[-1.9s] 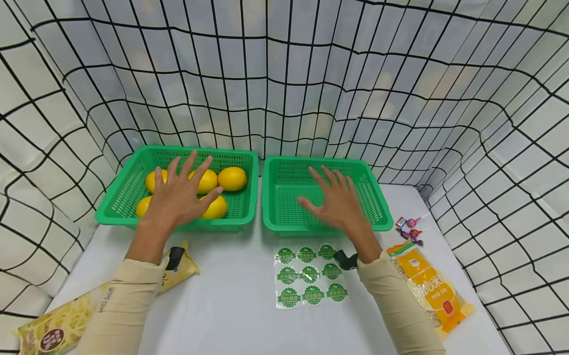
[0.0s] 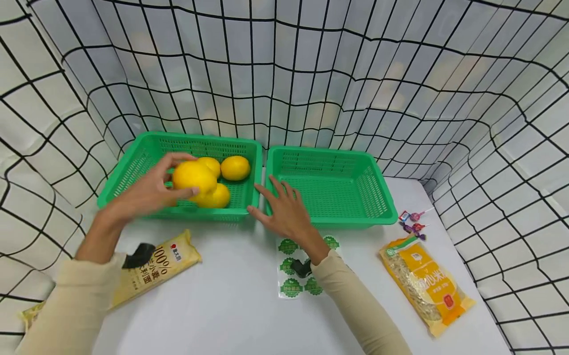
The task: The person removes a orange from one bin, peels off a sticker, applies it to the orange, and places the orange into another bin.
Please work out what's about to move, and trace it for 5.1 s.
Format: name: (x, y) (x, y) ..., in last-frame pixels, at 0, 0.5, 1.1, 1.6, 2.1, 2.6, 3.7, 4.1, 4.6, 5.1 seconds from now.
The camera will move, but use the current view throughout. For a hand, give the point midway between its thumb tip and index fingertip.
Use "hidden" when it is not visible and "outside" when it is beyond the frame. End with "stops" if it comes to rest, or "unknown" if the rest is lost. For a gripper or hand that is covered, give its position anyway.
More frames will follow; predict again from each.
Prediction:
yellow-orange citrus fruit: (194, 178) (248, 262) (252, 256) (254, 254) (254, 253) (252, 253) (254, 253) (250, 254) (265, 259) (279, 212)
round green sticker: (288, 247) (287, 248) (285, 250) (281, 254) (263, 246) (259, 245) (257, 244) (254, 247) (270, 253) (283, 206)
left hand: (187, 174) (241, 257) (241, 250) (241, 249) (242, 248) (241, 247) (245, 241) (238, 238) (244, 237) (264, 220)
right hand: (242, 196) (262, 234) (279, 246) (276, 250) (262, 242) (249, 244) (250, 240) (241, 243) (248, 256) unknown

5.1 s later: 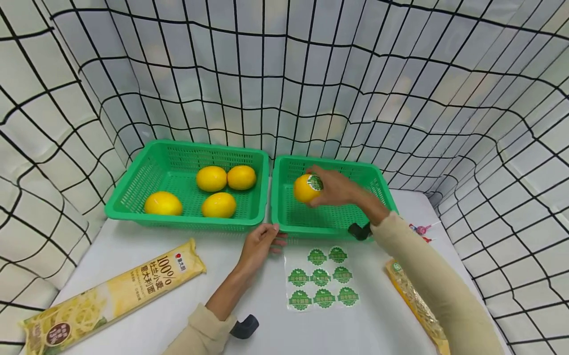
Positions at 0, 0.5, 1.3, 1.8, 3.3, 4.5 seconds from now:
yellow-orange citrus fruit: (285, 221) (296, 187) stops
yellow-orange citrus fruit: (212, 178) (212, 178) (212, 178) (212, 178) (268, 270) (271, 266)
round green sticker: (289, 215) (298, 181) stops
round green sticker: (317, 256) (317, 256) (317, 256) (317, 256) (315, 258) (277, 262)
left hand: (270, 229) (270, 232) (264, 231) (208, 163) (263, 266) (263, 260)

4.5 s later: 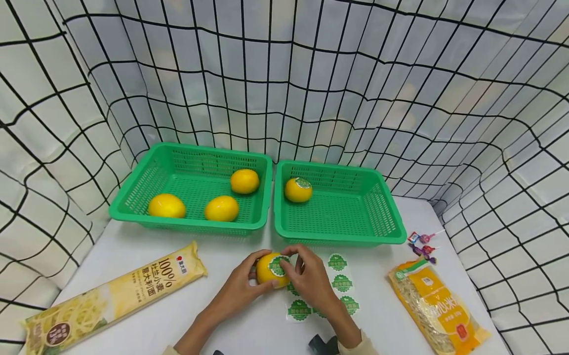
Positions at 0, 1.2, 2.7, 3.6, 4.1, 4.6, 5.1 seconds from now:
yellow-orange citrus fruit: (273, 270) (273, 270) (288, 272) (323, 193) stops
round green sticker: (279, 266) (280, 267) (298, 269) (326, 187) stops
left hand: (265, 264) (264, 259) (267, 239) (272, 239) (247, 186) (242, 177) (247, 169)
right hand: (270, 257) (272, 256) (277, 265) (311, 192) (318, 202) (328, 242) (328, 241)

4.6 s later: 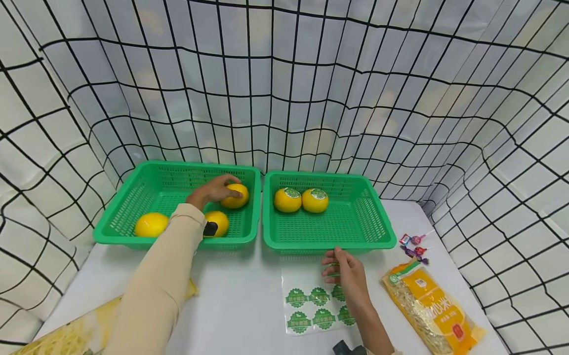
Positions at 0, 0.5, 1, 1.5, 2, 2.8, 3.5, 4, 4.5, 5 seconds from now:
yellow-orange citrus fruit: (235, 195) (239, 185) (259, 279) (265, 289) (264, 287) (266, 284) (264, 283) (263, 284) (264, 287) (274, 286)
round green sticker: (296, 297) (296, 297) (296, 297) (298, 303) (272, 280) (271, 278) (271, 275) (270, 276) (268, 282) (280, 281)
left hand: (231, 189) (235, 181) (257, 273) (256, 284) (255, 281) (253, 276) (257, 273) (257, 272) (251, 270) (252, 261)
right hand: (319, 250) (319, 249) (295, 272) (286, 293) (267, 271) (262, 275) (265, 271) (262, 269) (260, 275) (262, 281)

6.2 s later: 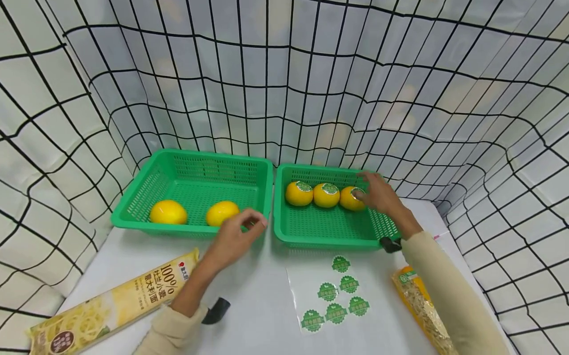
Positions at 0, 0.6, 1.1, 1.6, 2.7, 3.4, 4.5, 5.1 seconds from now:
yellow-orange citrus fruit: (222, 214) (225, 215) (226, 217) (241, 236) (263, 285) (267, 279) stops
round green sticker: (327, 291) (327, 291) (327, 291) (327, 291) (327, 276) (272, 273) (272, 276) (273, 270)
round green sticker: (312, 319) (312, 319) (312, 319) (312, 319) (300, 302) stops
left hand: (255, 223) (225, 209) (226, 212) (239, 234) (259, 280) (258, 272) (257, 266) (260, 269)
right hand: (343, 189) (341, 242) (341, 242) (339, 243) (316, 272) (266, 266) stops

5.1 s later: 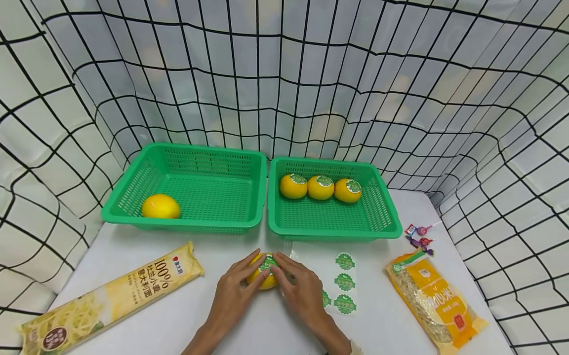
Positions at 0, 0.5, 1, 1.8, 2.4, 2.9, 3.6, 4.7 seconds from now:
yellow-orange citrus fruit: (264, 271) (263, 272) (270, 278) (293, 208) stops
yellow-orange citrus fruit: (161, 207) (161, 207) (161, 207) (164, 207) (165, 197) (252, 280) (261, 276) (262, 276)
round green sticker: (268, 263) (267, 266) (279, 279) (298, 202) stops
round green sticker: (293, 294) (293, 294) (293, 294) (293, 294) (293, 294) (293, 294) (296, 285) (266, 272)
right hand: (262, 260) (253, 264) (259, 270) (278, 206) (290, 213) (287, 293) (287, 279) (258, 265)

